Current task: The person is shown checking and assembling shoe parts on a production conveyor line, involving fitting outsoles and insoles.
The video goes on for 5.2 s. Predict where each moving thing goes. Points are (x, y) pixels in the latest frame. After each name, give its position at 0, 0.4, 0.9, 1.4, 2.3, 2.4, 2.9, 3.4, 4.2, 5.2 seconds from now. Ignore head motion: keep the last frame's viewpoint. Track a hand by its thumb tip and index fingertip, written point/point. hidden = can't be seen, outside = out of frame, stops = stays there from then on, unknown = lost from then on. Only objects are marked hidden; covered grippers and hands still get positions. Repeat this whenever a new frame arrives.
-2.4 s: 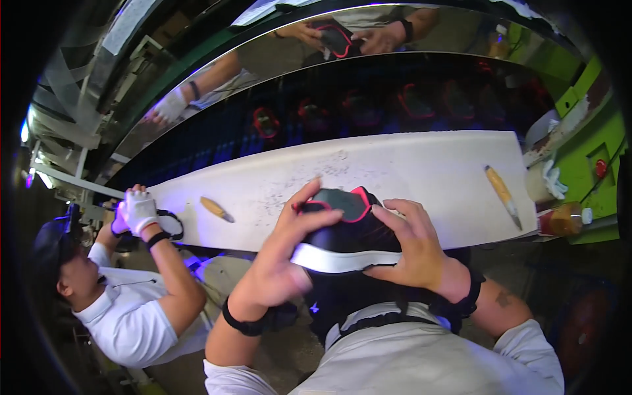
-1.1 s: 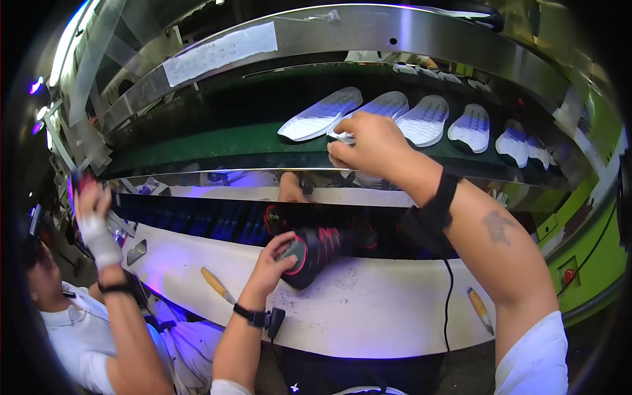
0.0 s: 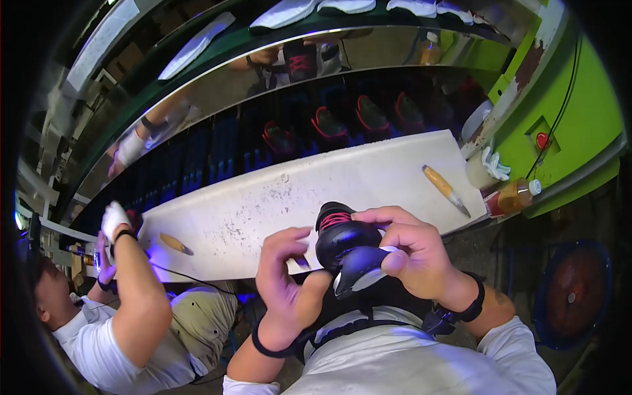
black shoe upper with pink laces: (343, 235) (336, 253) (332, 251) (363, 236) (312, 252) (304, 261) (311, 259) (291, 259) (300, 230) (364, 210)
white shoe sole: (361, 272) (361, 300) (363, 306) (393, 269) (324, 288) (312, 296) (309, 315) (300, 282) (354, 197) (382, 197)
left hand: (341, 275)/(317, 248) (356, 316)/(327, 303) (363, 316)/(331, 312) (376, 282)/(359, 271) (336, 293)/(304, 270) (322, 308)/(284, 281) (313, 327)/(281, 302) (271, 293)/(268, 276) (309, 253)/(280, 210) (369, 246)/(345, 192)
right hand: (380, 270)/(378, 260) (367, 314)/(384, 284) (374, 310)/(379, 265) (433, 225)/(403, 236) (339, 309)/(333, 260) (329, 304)/(333, 270) (322, 309)/(330, 289) (310, 270)/(315, 241) (379, 156)/(349, 154) (401, 181)/(365, 165)

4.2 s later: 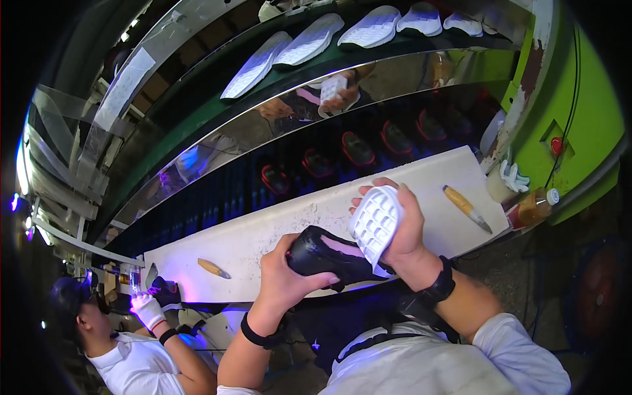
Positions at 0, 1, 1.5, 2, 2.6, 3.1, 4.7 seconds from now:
black shoe upper with pink laces: (328, 257) (383, 236) (391, 274) (366, 288) (319, 276) hidden hidden
white shoe sole: (375, 225) (399, 226) (421, 266) (391, 304) (325, 298) hidden hidden
black shoe upper with pink laces: (316, 163) (316, 163) (316, 163) (316, 163) (316, 163) (288, 171) (356, 260)
white shoe sole: (310, 39) (310, 39) (310, 39) (310, 39) (310, 39) (310, 39) (381, 290)
left hand: (336, 278)/(309, 240) (389, 270)/(365, 223) (422, 300)/(383, 265) (376, 327)/(371, 283) (307, 314)/(296, 272) (292, 175)/(276, 178) (366, 268)/(355, 245)
right hand: (396, 186)/(369, 185) (413, 212)/(382, 196) (432, 276)/(410, 251) (405, 351)/(378, 285) (361, 301)/(349, 258) unknown

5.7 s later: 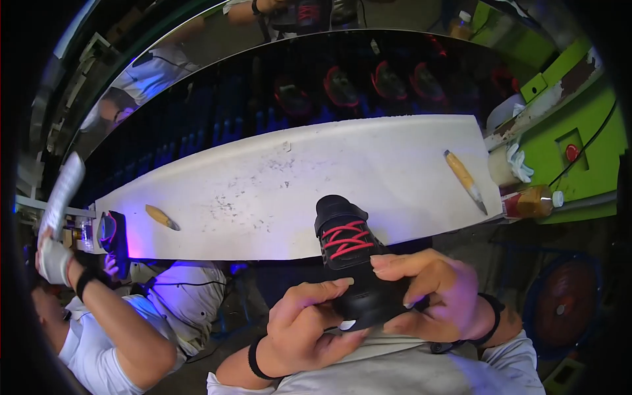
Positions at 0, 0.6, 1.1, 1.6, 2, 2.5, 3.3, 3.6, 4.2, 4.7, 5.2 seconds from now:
black shoe upper with pink laces: (354, 257) (389, 240) (347, 245) (327, 265) (305, 250) (284, 233) (321, 207) (301, 211) (373, 231) (270, 250) (413, 1)
white shoe sole: (370, 316) (412, 280) (385, 282) (327, 326) (304, 303) (275, 279) (340, 176) (360, 176) (396, 207) (289, 277) (460, 79)
left hand: (369, 320)/(333, 317) (416, 288)/(389, 222) (389, 305)/(366, 241) (339, 344)/(298, 308) (302, 317)/(274, 290) (260, 288)/(239, 248) (334, 237)/(298, 190) (312, 238)/(282, 194) (381, 286)/(332, 222) (281, 300)/(253, 249) (261, 241)/(244, 136)
right hand: (382, 332)/(403, 292) (455, 258)/(413, 248) (524, 259)/(388, 241) (337, 321)/(352, 304) (324, 298)/(334, 272) (280, 282)/(279, 251) (377, 184)/(323, 117) (403, 132)/(365, 116) (428, 239)/(363, 153) (326, 272)/(313, 222) (480, 168)/(481, 77)

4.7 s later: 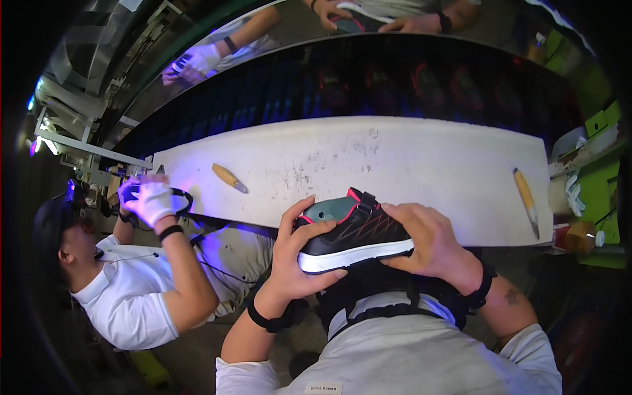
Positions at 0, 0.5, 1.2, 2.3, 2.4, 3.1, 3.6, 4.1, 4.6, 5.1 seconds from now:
black shoe upper with pink laces: (351, 225) (504, 11) (433, 214) (413, 237) (418, 228) (407, 177) hidden hidden hidden hidden
white shoe sole: (355, 257) (539, 83) (432, 250) (415, 287) (419, 276) (407, 207) hidden hidden hidden hidden
black shoe upper with pink laces: (380, 87) (380, 87) (380, 87) (380, 87) (380, 87) (380, 87) (349, 87) (324, 102) (343, 193) (423, 201)
white shoe sole: outside outside outside outside outside outside outside outside (385, 51) (449, 242)
wooden-handled knife: (525, 200) (525, 200) (518, 192) (486, 198) (478, 184) (502, 173) stops
left hand: (344, 277)/(330, 223) (361, 211)/(347, 113) (404, 290)/(412, 187) (434, 293)/(439, 231) (424, 287)/(433, 219) (379, 222)/(385, 166) (364, 87)/(339, 85) (320, 95)/(317, 89) (342, 205)/(329, 180) (428, 212)/(412, 172)
right hand: (390, 259)/(392, 208) (549, 186)/(558, 106) (522, 180)/(520, 167) (514, 156)/(484, 156) (512, 147)/(487, 144) (440, 235)/(444, 183) unknown

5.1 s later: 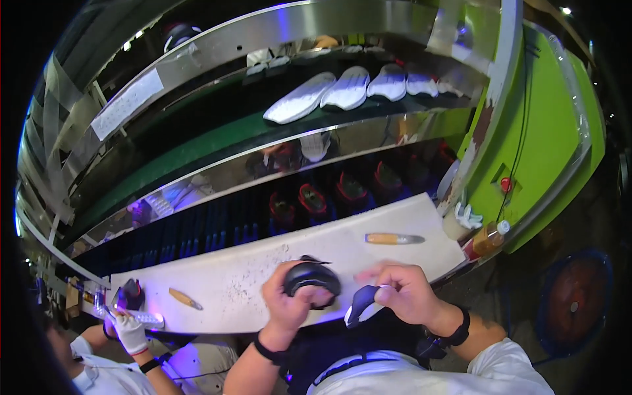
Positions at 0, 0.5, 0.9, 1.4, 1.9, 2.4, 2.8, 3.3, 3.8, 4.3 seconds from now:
black shoe upper with pink laces: (311, 281) (337, 296) (333, 301) (330, 302) (339, 296) (366, 285) (372, 275) (306, 307) (307, 303) (304, 295)
white shoe sole: (363, 304) (358, 322) (350, 342) (352, 346) (364, 332) (389, 306) (396, 290) (316, 337) (309, 343) (321, 314)
left hand: (318, 287)/(305, 267) (357, 340)/(334, 332) (353, 358)/(325, 352) (355, 360)/(331, 352) (370, 341)/(345, 341) (373, 321)/(360, 312) (383, 308)/(373, 295) (322, 355)/(293, 326) (309, 361)/(282, 334) (289, 335)/(282, 308)
right hand: (372, 294)/(376, 295) (360, 324)/(371, 311) (356, 350)/(369, 329) (360, 356)/(372, 332) (373, 326)/(365, 295) (413, 265)/(395, 278) (402, 283)/(407, 255) (327, 349)/(329, 319) (323, 346)/(324, 326) (333, 298)/(336, 267)

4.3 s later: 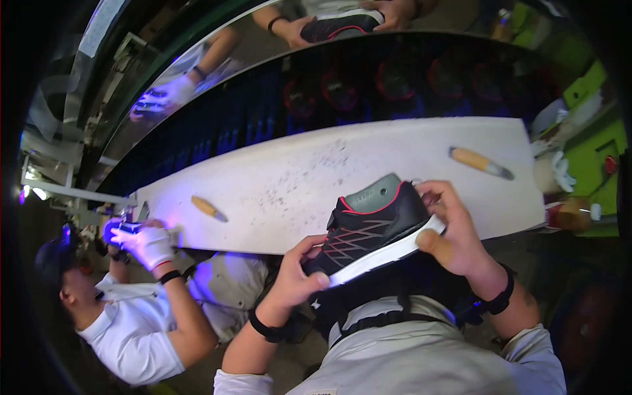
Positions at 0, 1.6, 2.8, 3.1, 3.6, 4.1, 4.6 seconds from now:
black shoe upper with pink laces: (365, 227) (440, 274) hidden hidden hidden hidden hidden
white shoe sole: (383, 256) (475, 267) hidden hidden hidden hidden hidden
black shoe upper with pink laces: (339, 91) (339, 91) (315, 95) (291, 103) (342, 195) (366, 212) (425, 272)
white shoe sole: hidden hidden outside outside (382, 6) (469, 279) (434, 298)
left hand: (333, 277)/(327, 230) (429, 296)/(417, 258) (336, 100)/(305, 99) (305, 96)/(288, 88) (339, 209)/(327, 181) (356, 225)/(347, 181) (430, 331)/(399, 307)
right hand: (406, 238)/(418, 191) (488, 306)/(453, 242) unknown

